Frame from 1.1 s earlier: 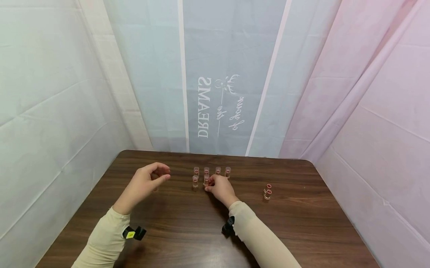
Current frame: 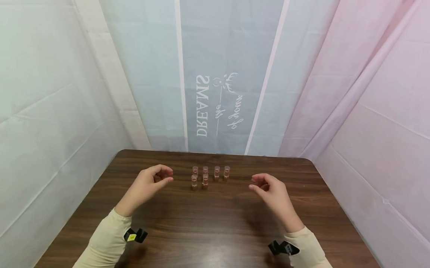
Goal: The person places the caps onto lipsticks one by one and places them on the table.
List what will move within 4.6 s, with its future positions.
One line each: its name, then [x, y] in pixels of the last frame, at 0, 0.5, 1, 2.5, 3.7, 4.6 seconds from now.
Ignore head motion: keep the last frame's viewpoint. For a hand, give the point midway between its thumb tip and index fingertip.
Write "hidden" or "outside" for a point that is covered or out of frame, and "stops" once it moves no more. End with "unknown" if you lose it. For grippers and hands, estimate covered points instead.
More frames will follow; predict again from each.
rose-gold lipstick tube: [266, 195] [266, 195] [266, 195] [267, 195] [272, 191] [237, 176]
clear plastic lipstick cap: hidden [145, 182] [145, 181] [158, 173] [159, 172] [167, 176]
left hand: [174, 178] [150, 171] [145, 178] [158, 170] [158, 171] [169, 177]
right hand: [254, 184] [259, 181] [265, 178] [270, 202] [275, 198] [239, 184]

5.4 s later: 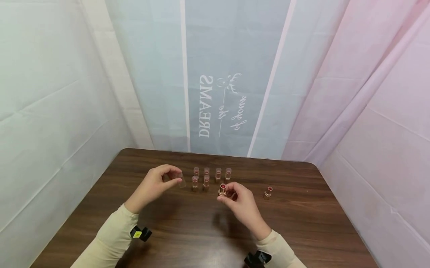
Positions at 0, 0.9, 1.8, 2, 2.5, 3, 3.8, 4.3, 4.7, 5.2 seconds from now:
rose-gold lipstick tube: [222, 191] [221, 192] [222, 193] [223, 193] [224, 190] [227, 187] [224, 179] [219, 184] stops
clear plastic lipstick cap: [181, 180] [219, 179] [223, 185] [224, 185] [224, 184] [228, 181] [226, 173] [220, 179] stops
left hand: [183, 179] [222, 180] [227, 188] [227, 188] [217, 187] [197, 189] [183, 183] [176, 178] [174, 177] [178, 180]
right hand: [223, 198] [222, 199] [223, 198] [223, 198] [223, 197] [227, 195] [226, 184] [221, 190] stops

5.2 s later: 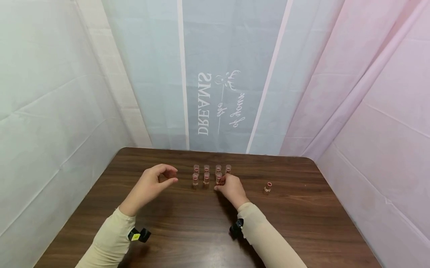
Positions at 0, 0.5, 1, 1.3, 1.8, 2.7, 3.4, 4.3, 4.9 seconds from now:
rose-gold lipstick tube: [268, 187] [268, 187] [268, 187] [268, 187] [268, 187] [268, 188] [268, 186] [233, 192] [231, 194]
clear plastic lipstick cap: [155, 183] [155, 183] [155, 183] [155, 183] [154, 186] [155, 184] [167, 175] [193, 181] [229, 180]
left hand: [180, 178] [178, 178] [173, 181] [161, 176] [156, 181] [157, 184] [169, 177] [195, 185] [232, 182]
right hand: [221, 187] [241, 181] [255, 186] [257, 185] [261, 184] [272, 192] [271, 193] [235, 202] [232, 201]

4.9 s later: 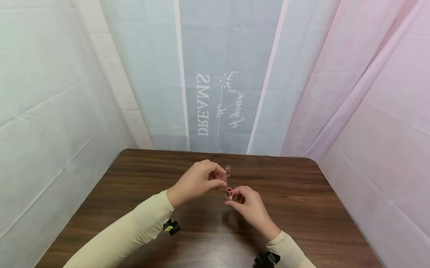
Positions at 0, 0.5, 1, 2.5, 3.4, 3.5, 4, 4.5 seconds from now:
rose-gold lipstick tube: [229, 194] [227, 192] [228, 193] [230, 178] [228, 180] stops
clear plastic lipstick cap: [224, 181] [227, 183] [228, 184] [232, 174] [229, 175] stops
left hand: [229, 183] [232, 187] [233, 189] [206, 190] [200, 189] [199, 189] [198, 189] [197, 186]
right hand: [231, 202] [228, 198] [229, 197] [233, 185] [231, 187] stops

